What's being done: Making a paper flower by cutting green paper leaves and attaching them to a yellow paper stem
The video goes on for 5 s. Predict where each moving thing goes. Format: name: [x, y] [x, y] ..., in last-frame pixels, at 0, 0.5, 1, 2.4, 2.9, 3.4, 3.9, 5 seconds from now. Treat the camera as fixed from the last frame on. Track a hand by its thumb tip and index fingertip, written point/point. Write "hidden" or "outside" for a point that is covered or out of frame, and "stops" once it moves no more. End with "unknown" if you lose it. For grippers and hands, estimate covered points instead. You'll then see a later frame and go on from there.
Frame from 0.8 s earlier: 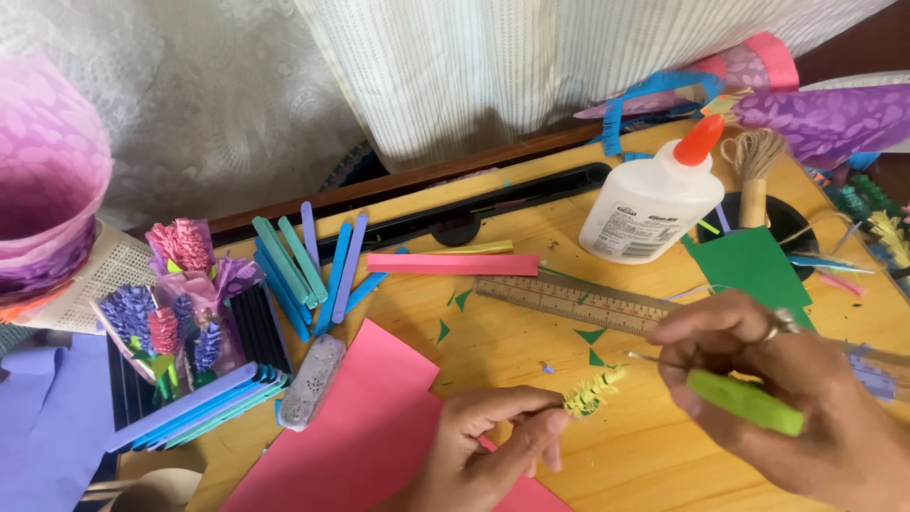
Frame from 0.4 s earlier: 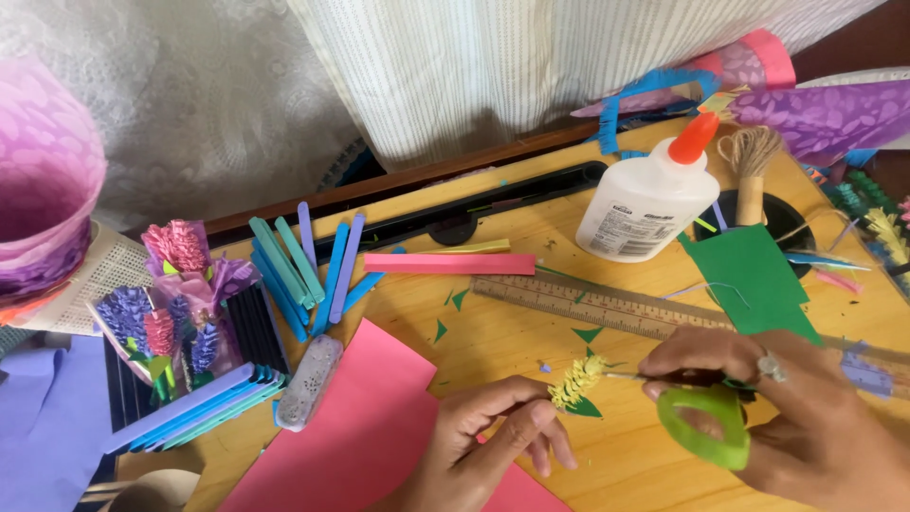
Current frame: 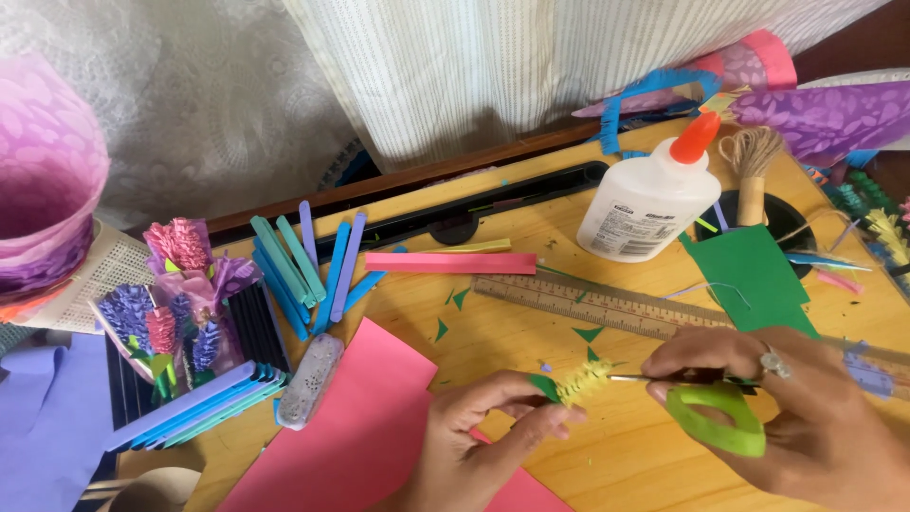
yellow paper flower with green leaf: [579, 385] [574, 389] [576, 396] [571, 392] [573, 397] [574, 399] [576, 403] [567, 400]
scissors with lime green handles: [697, 398] [692, 395] [684, 400] [685, 414] [678, 409] [680, 410] [695, 428] [673, 415]
left hand: [559, 410]/[568, 409] [560, 414]/[553, 399] [567, 422]/[558, 403] [575, 433]/[548, 414] [575, 435]/[552, 416] [575, 430]/[557, 415] [576, 436]/[553, 416] [582, 434]/[541, 428]
right hand: [671, 401]/[659, 371] [668, 402]/[657, 375] [668, 406]/[662, 377] [680, 415]/[666, 378] [677, 418]/[732, 367] [670, 413]/[656, 378] [687, 473]/[640, 410] [666, 421]/[650, 387]

